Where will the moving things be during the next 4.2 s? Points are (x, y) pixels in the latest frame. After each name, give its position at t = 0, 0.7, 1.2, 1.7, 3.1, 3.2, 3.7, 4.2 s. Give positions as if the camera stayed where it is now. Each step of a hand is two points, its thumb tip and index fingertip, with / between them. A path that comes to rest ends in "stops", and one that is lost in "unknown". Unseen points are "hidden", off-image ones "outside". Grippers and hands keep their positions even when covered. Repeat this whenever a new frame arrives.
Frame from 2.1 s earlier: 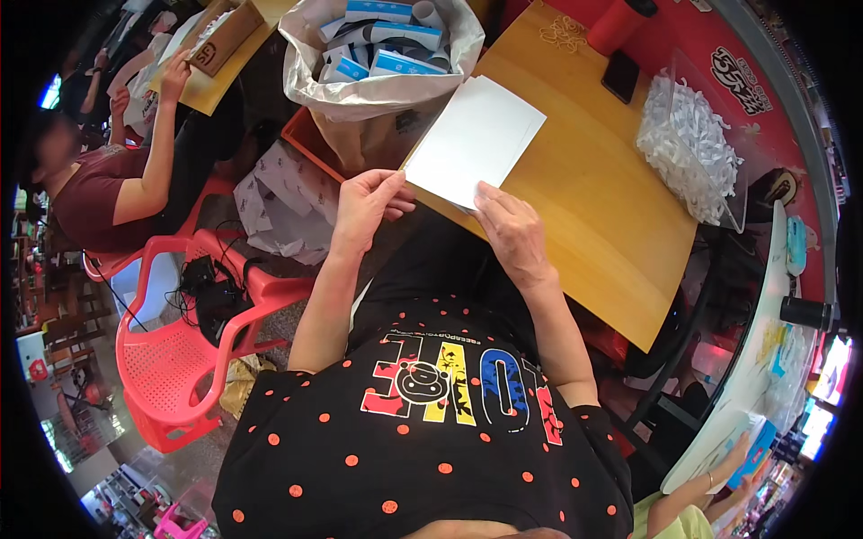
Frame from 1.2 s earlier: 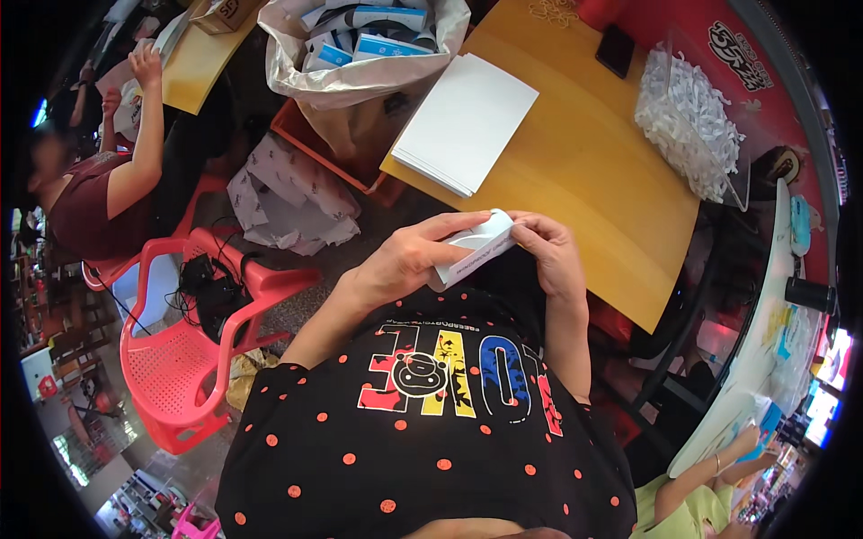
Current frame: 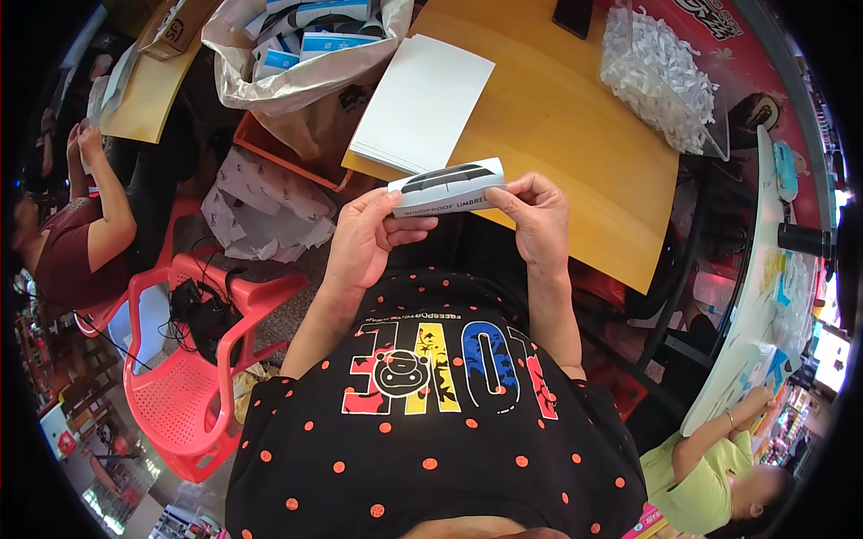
printed umbrella paper sleeve: (446, 187) (440, 186) (444, 186) (444, 187) (448, 165) (451, 159) (461, 149) (461, 147)
left hand: (392, 193)/(416, 191) (413, 204)/(423, 191) (415, 197)/(429, 188) (410, 194)/(429, 190) (432, 192)/(437, 172) (434, 188)/(440, 170) (443, 180)/(450, 167) unknown
right hand: (493, 193)/(504, 194) (486, 185)/(489, 185) (491, 185)/(495, 183) (489, 186)/(494, 184) (504, 188)/(508, 185) (506, 184)/(511, 180) (507, 175)/(513, 169) (503, 172)/(512, 171)

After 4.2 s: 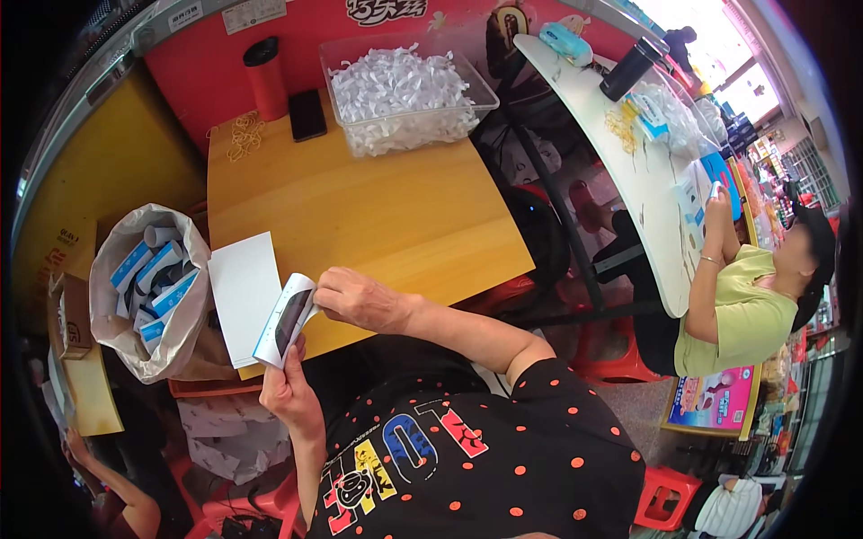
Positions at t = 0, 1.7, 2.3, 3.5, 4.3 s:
printed umbrella paper sleeve: (286, 319) (294, 335) (294, 340) (291, 333) (295, 330)
white adhesive backing strip: hidden (336, 360) (457, 87) hidden hidden
right hand: (327, 309)/(329, 304) (358, 362)/(361, 362) (446, 80)/(447, 74) (341, 299)/(341, 294) (323, 316)/(320, 307)

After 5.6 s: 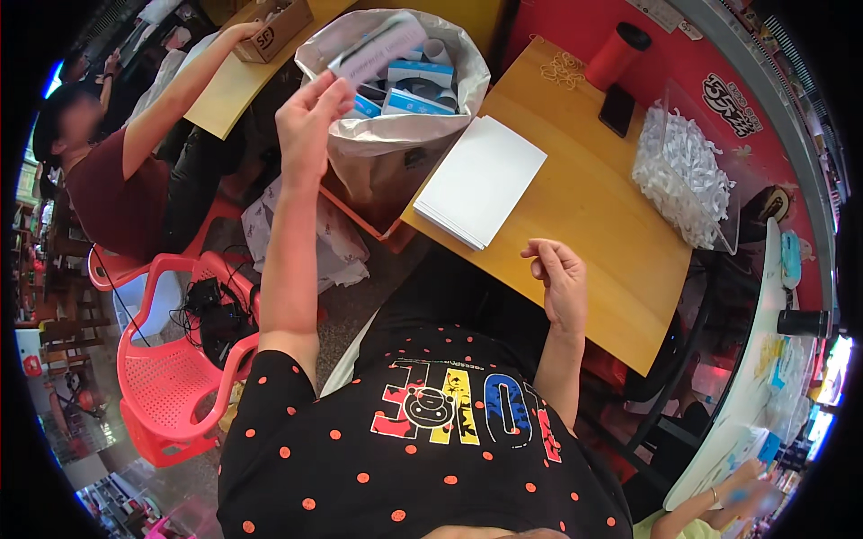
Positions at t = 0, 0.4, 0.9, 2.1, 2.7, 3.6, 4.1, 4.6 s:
printed umbrella paper sleeve: (378, 49) (370, 77) stops
printed umbrella paper sleeve: (481, 179) (481, 179) (479, 180) (477, 268) (487, 255) stops
left hand: (346, 93)/(339, 82) (383, 181)/(359, 150) (399, 227)/(399, 213) (444, 276)/(461, 283) (452, 265)/(458, 253) (449, 272)/(466, 256) (460, 270)/(464, 256) (458, 261)/(459, 259)
right hand: (546, 245)/(533, 243) (482, 241)/(503, 200) (487, 246)/(486, 239) (521, 261)/(516, 256) (528, 263)/(529, 260) (530, 256)/(530, 250) stops

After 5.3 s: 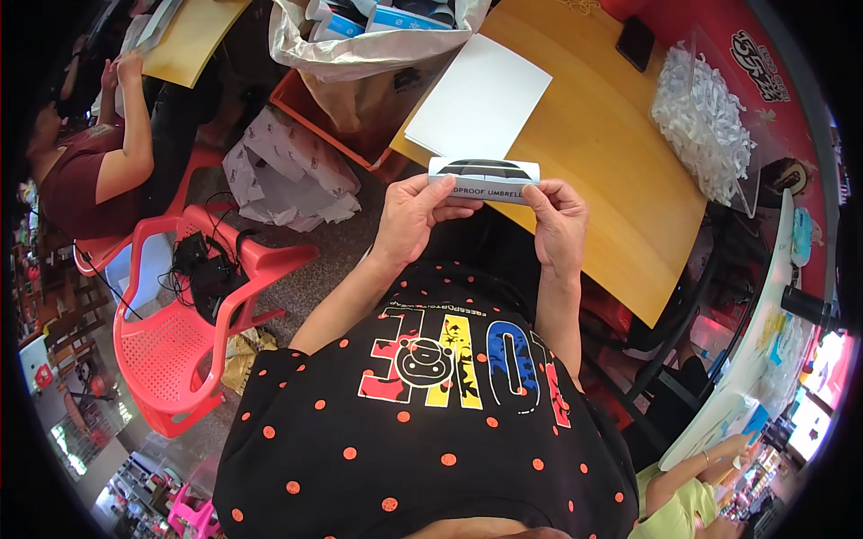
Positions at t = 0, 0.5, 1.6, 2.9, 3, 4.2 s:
printed umbrella paper sleeve: (483, 181) (483, 178) (512, 171) (505, 174) (506, 175) (512, 168)
left hand: (447, 176)/(466, 179) (458, 191)/(467, 184) (500, 199)/(496, 188) (485, 197)/(483, 184) (485, 197)/(483, 184) (478, 199)/(491, 182)
right hand: (528, 189)/(529, 184) (530, 203)/(535, 196) (550, 196)/(558, 195) (542, 195)/(544, 203) (544, 196)/(545, 203) (553, 229)/(548, 234)

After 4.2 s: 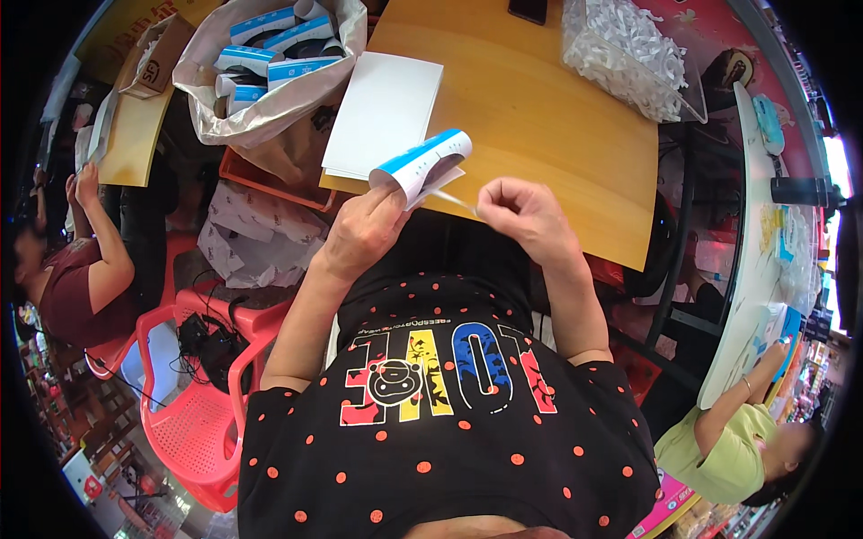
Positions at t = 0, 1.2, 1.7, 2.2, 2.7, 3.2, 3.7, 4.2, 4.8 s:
printed umbrella paper sleeve: (422, 167) (417, 160) (416, 167) (425, 168) (437, 169) (414, 186) (268, 39) stops
printed umbrella paper sleeve: (383, 113) (383, 113) (383, 113) (383, 113) (383, 113) (383, 113) (383, 113) (378, 121) (372, 133)
left hand: (406, 206)/(409, 187) (377, 165)/(399, 166) (382, 172)/(403, 167) (437, 182)/(414, 165) (414, 176)/(413, 177) (373, 189)/(379, 193) (238, 98)/(196, 89) (302, 197)/(292, 180) (304, 191)/(315, 186)
right hand: (479, 209)/(478, 215) (480, 172)/(487, 166) (484, 171)/(485, 156) (462, 174)/(460, 166) (477, 166)/(473, 164) (473, 175)/(470, 185) (449, 183)/(453, 163) (407, 195)/(402, 156) (416, 192)/(406, 179)

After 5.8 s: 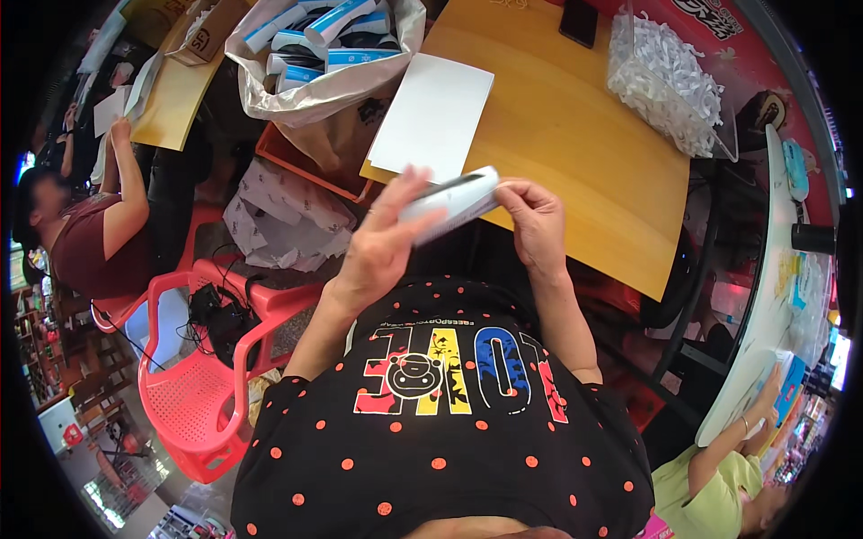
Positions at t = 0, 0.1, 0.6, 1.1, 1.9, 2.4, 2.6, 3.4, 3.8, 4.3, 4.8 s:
printed umbrella paper sleeve: (452, 203) (464, 188) (453, 195) (450, 189) (451, 196) (447, 199) (448, 200) (441, 188) (453, 175) (471, 163) (466, 163)
left hand: (407, 231)/(431, 210) (397, 222)/(406, 198) (422, 222)/(437, 205) (424, 212)/(434, 200) (424, 206)/(441, 200) (423, 207)/(441, 203) (423, 207)/(440, 204) (424, 204)/(434, 193) (441, 202)/(444, 187) (460, 190)/(464, 176) (459, 191)/(460, 179)
right hand: (503, 194)/(498, 189) (516, 188)/(513, 185) (504, 190)/(507, 189) (499, 187)/(502, 181) (501, 192)/(503, 186) (499, 194)/(490, 186) (499, 193)/(489, 188) (500, 198)/(502, 182) (506, 198)/(509, 193) (516, 188)/(520, 181) (514, 185)/(519, 182)

